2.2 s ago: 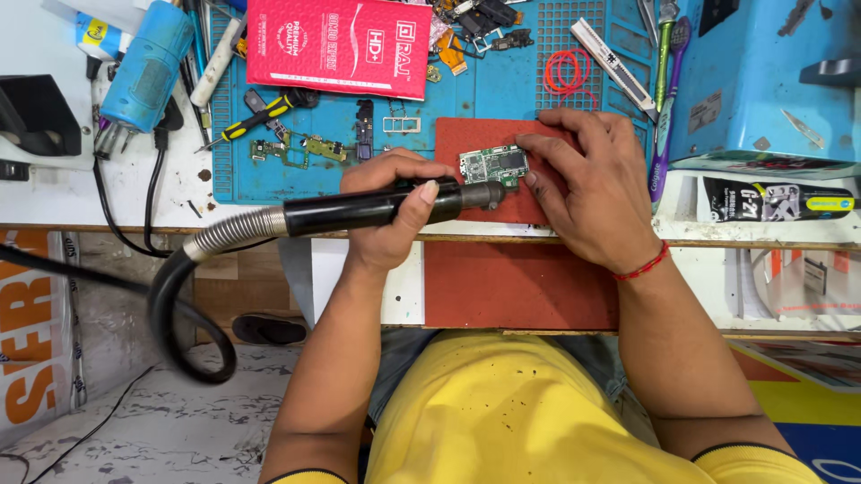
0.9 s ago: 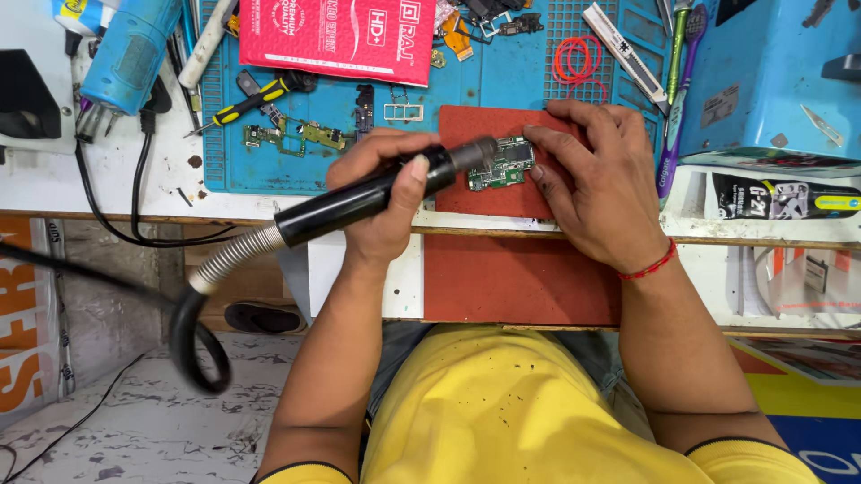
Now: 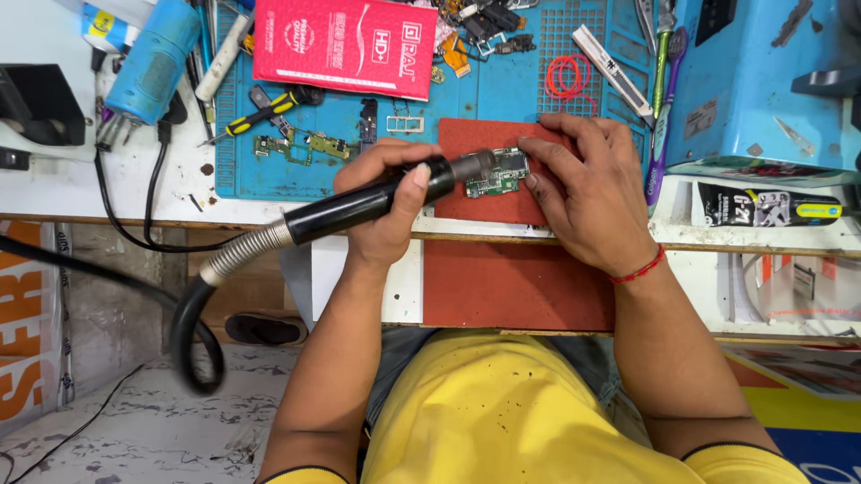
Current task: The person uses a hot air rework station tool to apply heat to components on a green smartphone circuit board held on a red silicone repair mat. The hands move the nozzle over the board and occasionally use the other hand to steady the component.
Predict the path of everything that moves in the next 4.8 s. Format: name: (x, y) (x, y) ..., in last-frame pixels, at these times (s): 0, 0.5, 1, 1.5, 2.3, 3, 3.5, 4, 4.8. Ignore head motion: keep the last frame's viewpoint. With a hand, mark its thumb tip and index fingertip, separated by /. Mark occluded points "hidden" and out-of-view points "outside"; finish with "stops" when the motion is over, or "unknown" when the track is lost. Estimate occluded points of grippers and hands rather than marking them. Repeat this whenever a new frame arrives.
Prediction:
left hand: (424, 169)/(427, 153) (422, 171)/(427, 156) (427, 183)/(431, 167) (430, 190)/(435, 171) (427, 183)/(428, 167) (431, 193)/(435, 177) (431, 187)/(434, 175) (424, 187)/(430, 173) (413, 173)/(417, 156)

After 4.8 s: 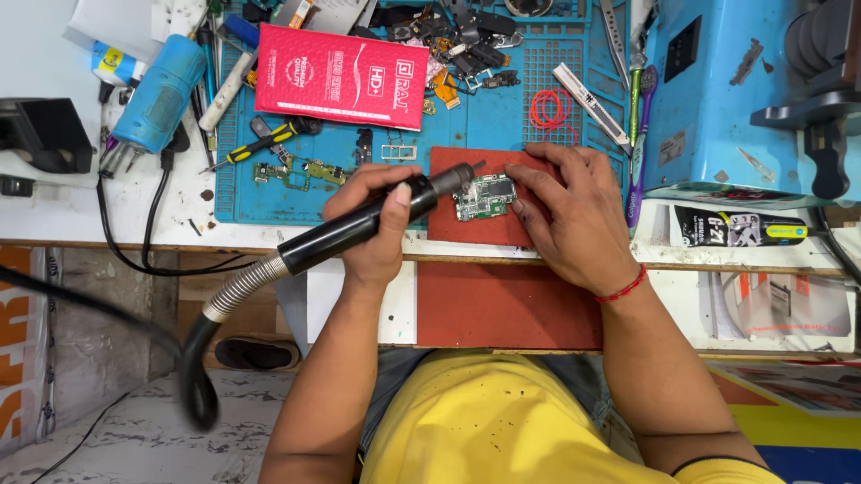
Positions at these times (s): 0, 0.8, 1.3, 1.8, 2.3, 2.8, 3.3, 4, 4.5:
left hand: (405, 190)/(409, 174) (419, 205)/(425, 189) (425, 202)/(428, 187) (423, 206)/(426, 189) (429, 211)/(431, 193) (428, 210)/(430, 192) (427, 202)/(428, 186) (426, 202)/(428, 188) (412, 190)/(416, 178)

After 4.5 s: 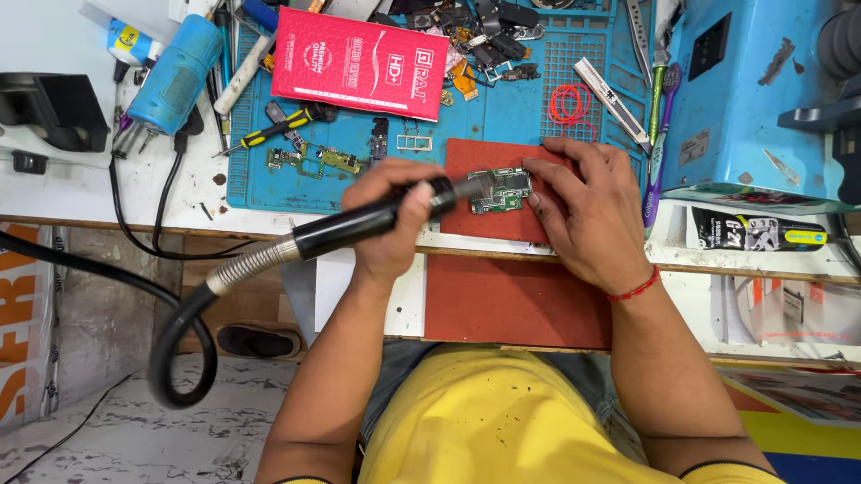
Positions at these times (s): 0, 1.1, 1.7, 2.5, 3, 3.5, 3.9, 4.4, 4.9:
left hand: (428, 187)/(432, 175) (441, 203)/(445, 185) (430, 190)/(434, 175) (420, 191)/(424, 179) (427, 193)/(431, 182) (435, 201)/(440, 188) (429, 187)/(431, 172) (424, 182)/(429, 164) (434, 192)/(440, 174)

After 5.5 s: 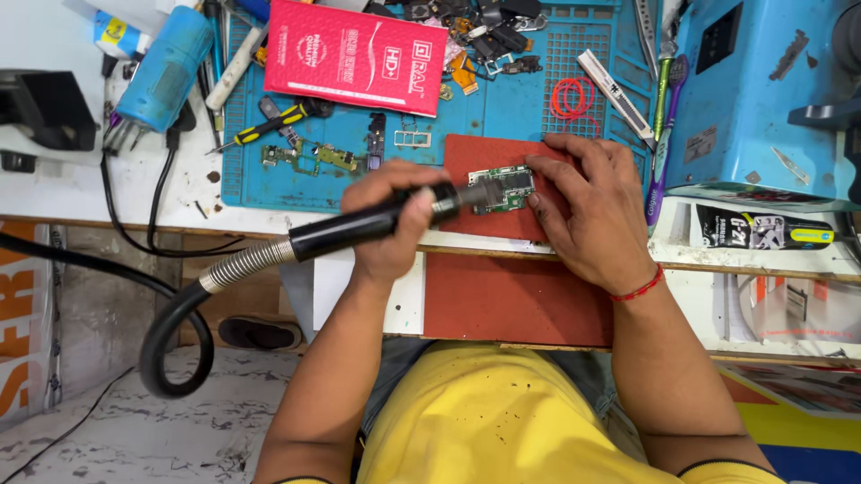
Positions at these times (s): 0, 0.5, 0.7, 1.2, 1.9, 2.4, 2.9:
black hot air gun handpiece with hose: (363, 225) (363, 221) (364, 223) (362, 220) (361, 220) (375, 250) (405, 289)
left hand: (431, 193)/(435, 181) (428, 182)/(430, 167) (431, 190)/(436, 174) (428, 184)/(430, 168) (423, 183)/(427, 166) (449, 232)/(449, 203) (470, 283)/(456, 249)
right hand: (535, 199)/(530, 159) (536, 197)/(532, 159) (535, 198)/(530, 161) (535, 199)/(533, 160) (537, 200)/(532, 159) (516, 228)/(543, 168) (495, 280)/(486, 253)

